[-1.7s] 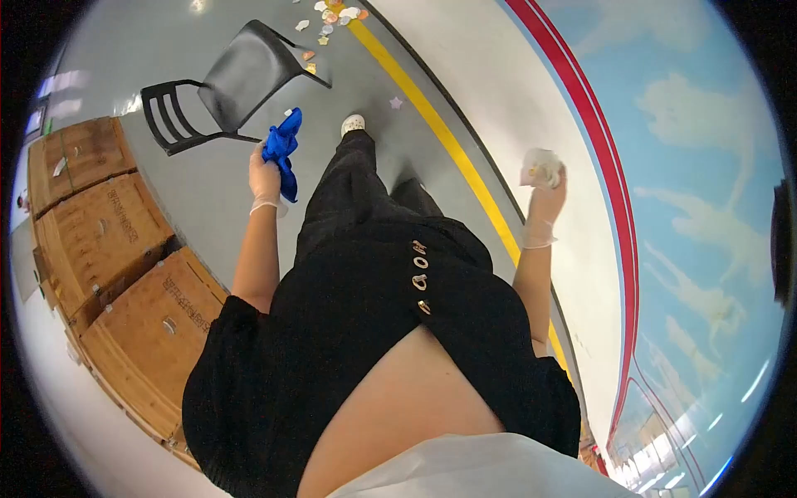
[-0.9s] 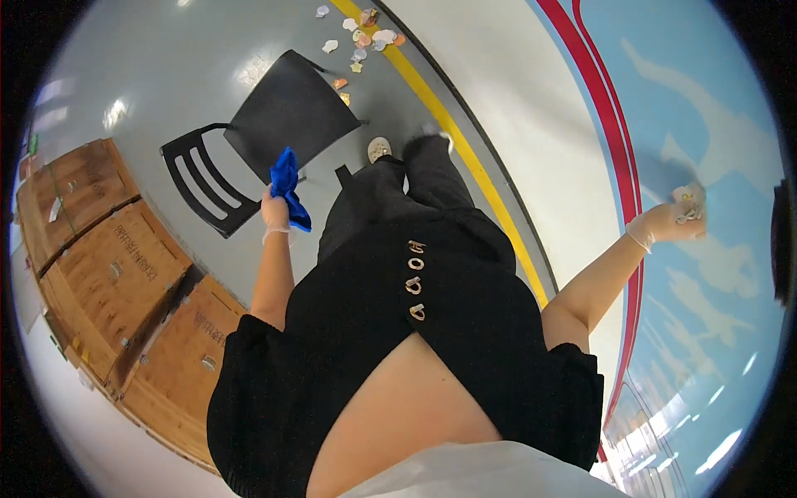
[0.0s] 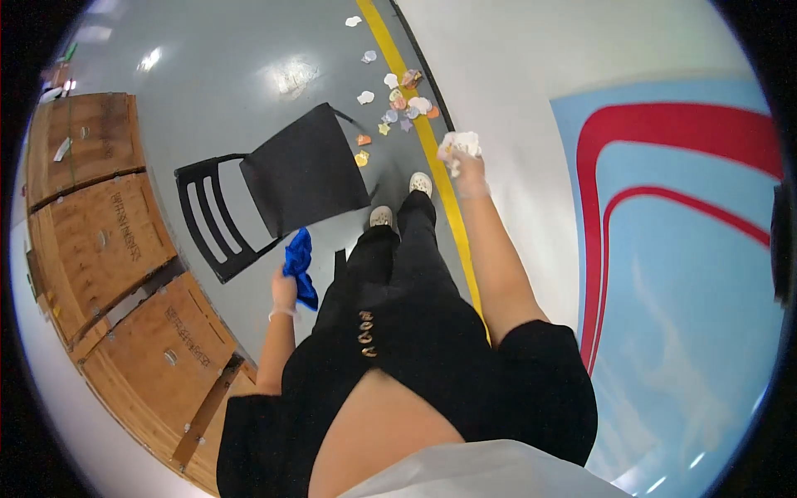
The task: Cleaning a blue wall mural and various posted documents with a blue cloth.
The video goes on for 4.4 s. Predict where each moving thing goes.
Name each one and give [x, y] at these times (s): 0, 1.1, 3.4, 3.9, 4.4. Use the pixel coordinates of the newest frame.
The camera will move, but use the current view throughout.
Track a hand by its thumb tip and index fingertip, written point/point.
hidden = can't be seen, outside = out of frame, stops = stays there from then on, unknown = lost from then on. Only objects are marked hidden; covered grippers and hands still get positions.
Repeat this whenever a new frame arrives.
blue cleaning cloth: [299, 264] [377, 200] [483, 260] [468, 252] [446, 254]
left hand: [289, 276]/[291, 263] [376, 190]/[380, 179] [481, 262]/[486, 239] [464, 252]/[466, 236] [442, 254]/[446, 239]
right hand: [451, 150]/[454, 140] [594, 314]/[577, 305] unknown

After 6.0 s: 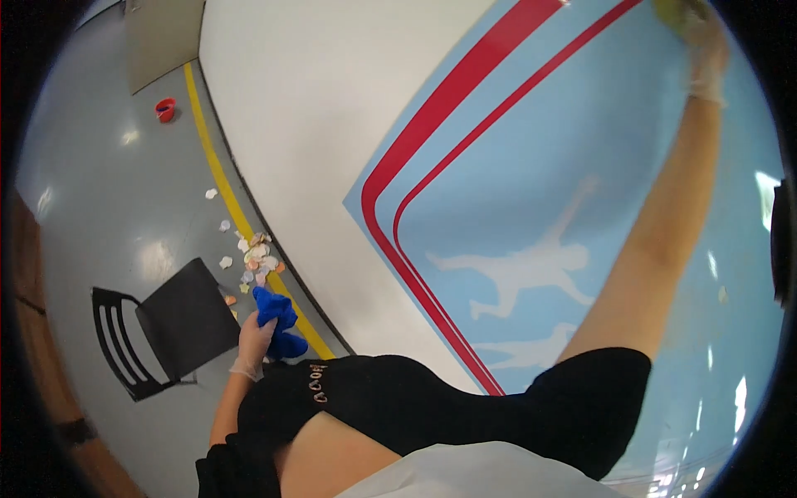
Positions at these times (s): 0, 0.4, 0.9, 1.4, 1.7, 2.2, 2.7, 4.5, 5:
blue cleaning cloth: [278, 320] [280, 326] [240, 385] [233, 372] [256, 320] [626, 279] [531, 199] hidden hidden
yellow paper cutout: [674, 12] [359, 172] [279, 275] [263, 267] stops
left hand: [276, 318]/[274, 312] [276, 328]/[272, 320] [237, 388]/[234, 386] [228, 372]/[225, 368] [262, 331]/[258, 316] [314, 299]/[326, 275] [339, 312]/[352, 298] [370, 316]/[381, 309] [424, 334]/[444, 322]
right hand: outside [355, 166]/[357, 157] [271, 260]/[273, 254] [256, 282]/[258, 274] [253, 318]/[244, 295] [649, 280]/[673, 272] [523, 179]/[518, 164] unknown

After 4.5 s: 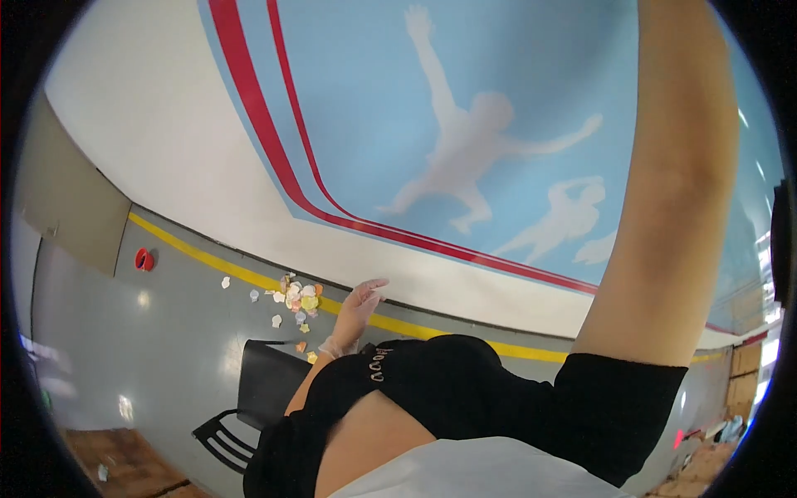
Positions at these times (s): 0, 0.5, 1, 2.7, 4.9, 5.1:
blue cleaning cloth: hidden hidden [617, 231] [728, 275] [741, 297] [713, 297]
left hand: [378, 298]/[386, 283] [435, 282]/[446, 257] [540, 294]/[547, 266] [597, 313]/[607, 307] [541, 373]/[530, 372] [540, 373]/[532, 374]

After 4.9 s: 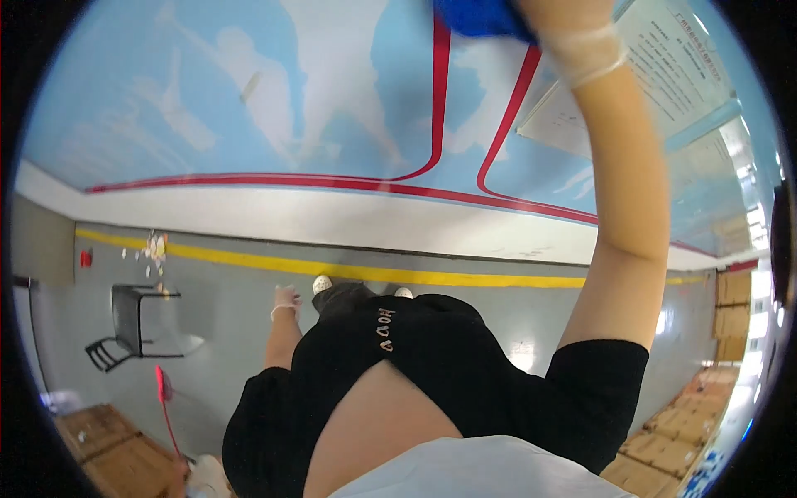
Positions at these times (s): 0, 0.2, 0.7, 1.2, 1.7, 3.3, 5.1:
blue cleaning cloth: [479, 15] [432, 93] [523, 76] [440, 218] [484, 158] hidden [756, 164]
left hand: [288, 285]/[285, 285] [286, 286]/[284, 287] [262, 275]/[259, 271] [321, 319]/[320, 310] [307, 324]/[309, 324] [623, 241]/[640, 230] unknown
right hand: outside [444, 114]/[420, 106] [541, 10]/outside [446, 218]/[433, 206] [501, 169]/[484, 159] unknown

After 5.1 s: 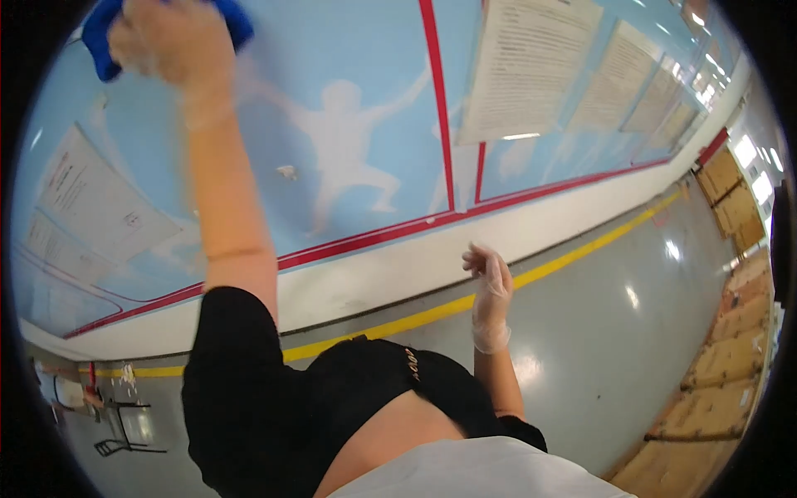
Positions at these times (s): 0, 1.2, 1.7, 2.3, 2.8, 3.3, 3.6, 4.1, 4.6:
blue cleaning cloth: [162, 25] [443, 135] [396, 180] [229, 178] [256, 263] [255, 264] [417, 209] [545, 164] [414, 187]
left hand: outside [459, 167]/[467, 155] [379, 205]/[390, 195] [234, 178]/[226, 166] [260, 260]/[266, 256] [250, 258]/[248, 255] [425, 205]/[433, 203] [533, 152]/[541, 148] [403, 163]/[410, 156]
right hand: [494, 256]/[473, 248] [503, 279]/[486, 273] [492, 280]/[475, 275] [416, 257]/[401, 255] [405, 284]/[394, 281] [452, 267]/[437, 264] [575, 289]/[564, 282] [615, 317]/[608, 311] [605, 281]/[596, 276]

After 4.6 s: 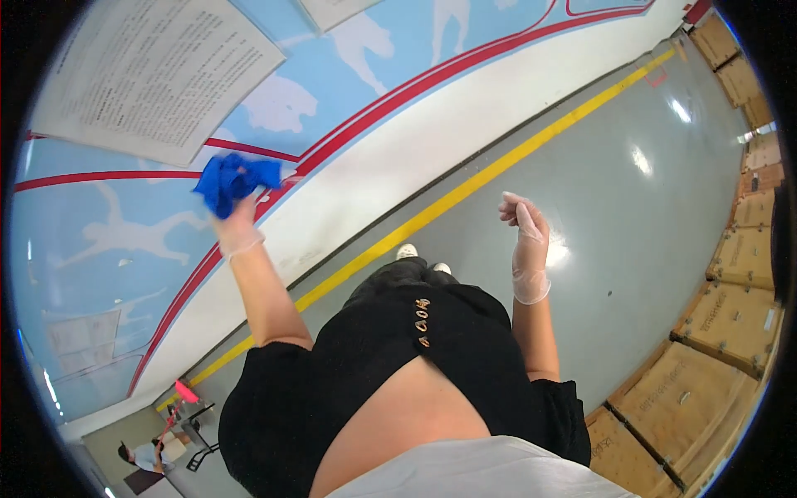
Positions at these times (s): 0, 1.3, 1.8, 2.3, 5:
blue cleaning cloth: [234, 181] outside [316, 13] [291, 53] [54, 173]
left hand: [209, 171]/[217, 156] [301, 179]/[308, 161] [293, 185]/[298, 169] [329, 167]/[332, 151] [55, 172]/[35, 177]
right hand: [520, 205]/[505, 198] [300, 6]/outside [320, 50]/[309, 21] [302, 64]/[290, 31] [406, 141]/[392, 146]

